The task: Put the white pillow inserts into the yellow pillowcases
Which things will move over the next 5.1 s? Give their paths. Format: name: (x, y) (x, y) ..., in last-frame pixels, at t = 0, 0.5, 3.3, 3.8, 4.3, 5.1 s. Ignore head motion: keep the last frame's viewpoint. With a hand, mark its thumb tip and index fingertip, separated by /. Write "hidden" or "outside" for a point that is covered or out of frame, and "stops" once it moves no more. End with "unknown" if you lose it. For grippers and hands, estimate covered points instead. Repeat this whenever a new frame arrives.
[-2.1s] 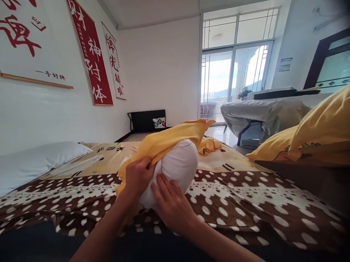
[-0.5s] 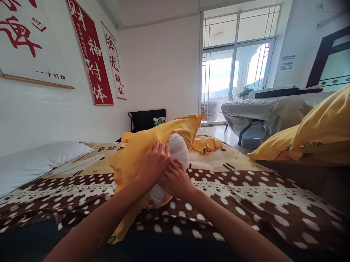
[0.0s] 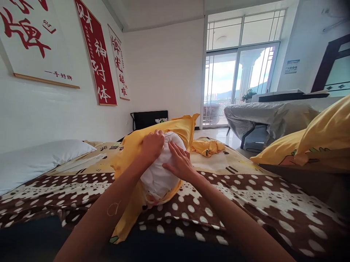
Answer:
yellow pillowcase: (145, 138) (154, 151) (197, 180) (198, 175) (186, 158) (182, 152)
white pillow insert: (161, 167) hidden (164, 231) (168, 225) (173, 187) (138, 179)
left hand: (158, 139)/(159, 138) (165, 164)/(167, 166) unknown

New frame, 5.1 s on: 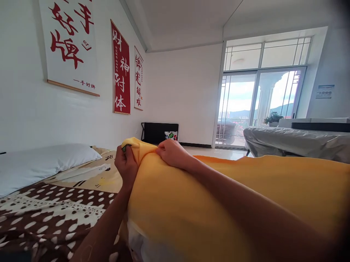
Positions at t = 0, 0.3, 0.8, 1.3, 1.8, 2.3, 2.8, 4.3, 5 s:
yellow pillowcase: (213, 204) (221, 201) (226, 203) (229, 197) (230, 198) (231, 204) (234, 204) (235, 208) (227, 216)
white pillow insert: (141, 244) (154, 248) (166, 250) (177, 240) (181, 243) (163, 254) (164, 245) (162, 247) outside
left hand: (128, 146)/(131, 152) (132, 147)/(130, 154) (144, 161)/(145, 160) (149, 149)/(141, 158) (146, 146)/(142, 156) (134, 141)/(134, 148) (139, 188)/(141, 176) (147, 166)/(143, 160) (142, 153)/(138, 160)
right hand: (157, 149)/(164, 156) (160, 145)/(167, 154) (172, 152)/(175, 160) (163, 182)/(160, 185) (163, 195)/(162, 198) (160, 206)/(161, 212) (160, 197)/(161, 203) (173, 220)/(171, 227) (191, 165)/(200, 178)

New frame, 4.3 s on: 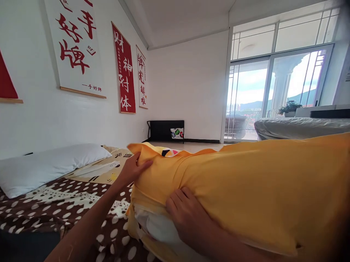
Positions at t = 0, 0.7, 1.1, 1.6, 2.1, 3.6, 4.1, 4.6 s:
yellow pillowcase: (232, 196) (222, 202) (221, 204) (225, 207) (223, 200) (220, 206) (213, 200) (207, 162)
white pillow insert: (164, 229) (166, 247) (176, 246) (166, 250) (176, 245) (183, 252) (193, 250) (168, 202)
left hand: (150, 160)/(146, 155) (144, 148)/(142, 155) (146, 162)/(147, 151) (141, 161)/(137, 158) (138, 160)/(141, 159) (155, 160)/(145, 162) (140, 160)/(140, 159) unknown
right hand: (174, 207)/(172, 213) (189, 157)/(198, 169) (201, 155)/(202, 165) (161, 169)/(163, 169) (164, 161)/(165, 165) (210, 156)/(220, 165) (292, 145)/(305, 166) (344, 113)/outside

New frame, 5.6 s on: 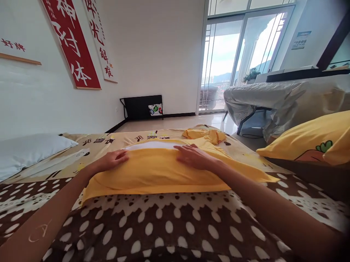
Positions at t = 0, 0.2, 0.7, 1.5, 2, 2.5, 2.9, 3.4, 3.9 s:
yellow pillowcase: (164, 171) (166, 176) (165, 172) (167, 202) (177, 186) (167, 197) (165, 197) (166, 165) (173, 150)
white pillow insert: (153, 147) (153, 147) (117, 144) (152, 168) (152, 168) (152, 168) (152, 168) (152, 141) (152, 194)
left hand: (129, 156)/(130, 153) (130, 160)/(126, 161) (122, 134)/(108, 141) (148, 146)/(143, 149) (165, 141)/(165, 140) (124, 160)/(126, 157) (128, 158)/(126, 161) (106, 119)/(109, 116) (116, 180)/(116, 178)
right hand: (177, 159)/(174, 151) (181, 158)/(185, 156) (184, 140)/(197, 147) (176, 164)/(179, 162) (114, 220)/(130, 221) (229, 146)/(234, 151) (182, 160)/(183, 153) (218, 122)/(214, 118) (212, 179)/(211, 180)

